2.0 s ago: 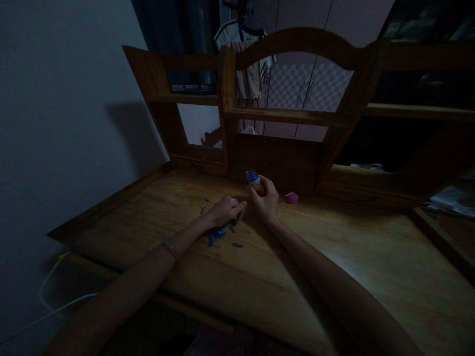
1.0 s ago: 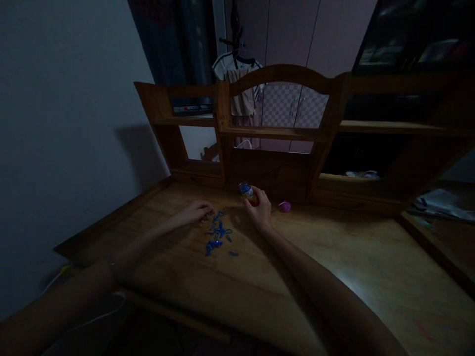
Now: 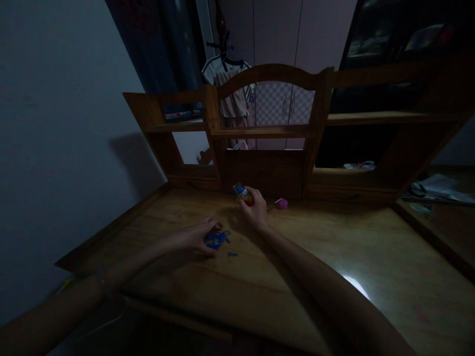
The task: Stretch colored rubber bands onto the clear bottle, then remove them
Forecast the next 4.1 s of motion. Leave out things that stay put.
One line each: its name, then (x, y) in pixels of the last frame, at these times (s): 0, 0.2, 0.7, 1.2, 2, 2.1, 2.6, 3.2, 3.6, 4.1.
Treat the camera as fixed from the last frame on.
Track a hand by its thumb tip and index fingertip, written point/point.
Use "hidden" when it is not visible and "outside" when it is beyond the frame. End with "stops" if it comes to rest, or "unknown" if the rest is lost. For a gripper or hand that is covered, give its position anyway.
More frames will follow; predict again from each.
left hand: (216, 254)/(222, 230) (218, 249)/(227, 233) (219, 243)/(224, 242) (221, 195)/(219, 196) (225, 196)/(225, 192) (225, 196)/(225, 193) (225, 197)/(229, 195) (225, 196)/(227, 193) (226, 195)/(227, 188) (221, 191)/(227, 192)
right hand: (242, 200)/(244, 189) (242, 200)/(244, 189) (242, 200)/(243, 190) (239, 203)/(239, 190) (236, 207)/(234, 193) stops

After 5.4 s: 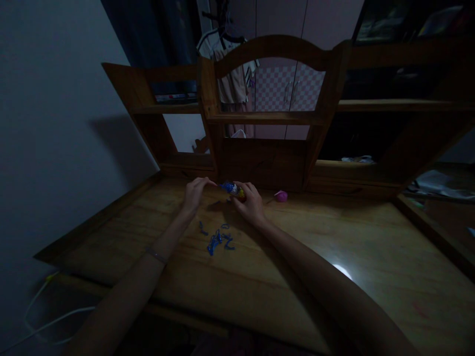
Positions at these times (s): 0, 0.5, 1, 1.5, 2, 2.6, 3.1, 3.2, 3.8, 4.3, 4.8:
left hand: (209, 181)/(216, 186) (215, 202)/(221, 201) (224, 206)/(229, 203) (223, 232)/(230, 221) (213, 248)/(230, 242) (214, 227)/(218, 226) (218, 186)/(218, 183) (219, 186)/(219, 182) (223, 189)/(224, 189) (219, 184)/(222, 184) (218, 185)/(225, 176)

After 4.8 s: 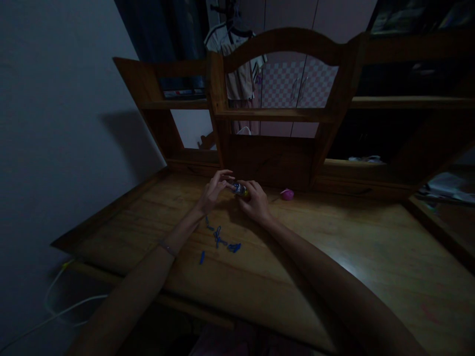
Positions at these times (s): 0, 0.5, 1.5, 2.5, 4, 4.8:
left hand: (225, 181)/(232, 173) (221, 178)/(228, 172) (216, 176)/(227, 177) (228, 182)/(231, 175) (223, 224)/(225, 226) (229, 232)/(233, 234)

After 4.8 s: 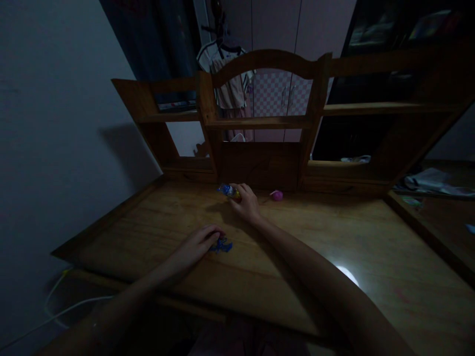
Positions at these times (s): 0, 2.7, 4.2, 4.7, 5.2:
bunch of blue rubber bands: (221, 244) (210, 251) hidden (205, 249) (211, 182)
left hand: (220, 232)/(225, 235) (205, 245)/(208, 245) unknown

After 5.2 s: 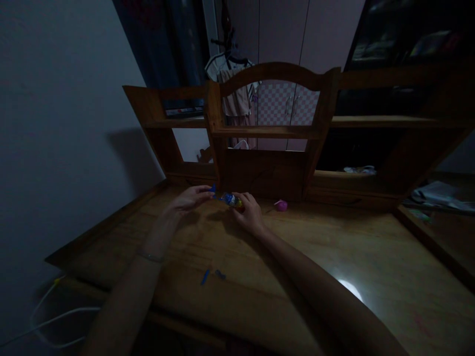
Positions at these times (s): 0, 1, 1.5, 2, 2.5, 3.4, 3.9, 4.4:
bunch of blue rubber bands: (214, 190) (223, 196) (224, 197) (225, 199) (213, 275) stops
left hand: (216, 196)/(215, 195) (221, 197)/(225, 194) (223, 196)/(222, 194) (223, 200)/(226, 199) (224, 198)/(228, 199) (219, 195)/(230, 202) (213, 192)/(213, 196) (223, 215)/(224, 209)

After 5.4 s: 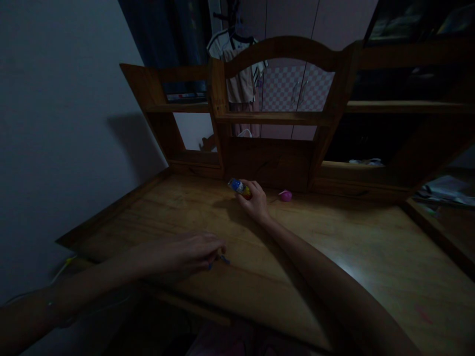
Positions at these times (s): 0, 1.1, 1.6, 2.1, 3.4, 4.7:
bunch of blue rubber bands: (220, 260) hidden hidden hidden (225, 191) (223, 191)
right hand: (240, 194)/(239, 182) (240, 196)/(239, 182) (240, 196)/(238, 182) (240, 196)/(238, 183) (237, 201)/(230, 186) (237, 201)/(232, 186)

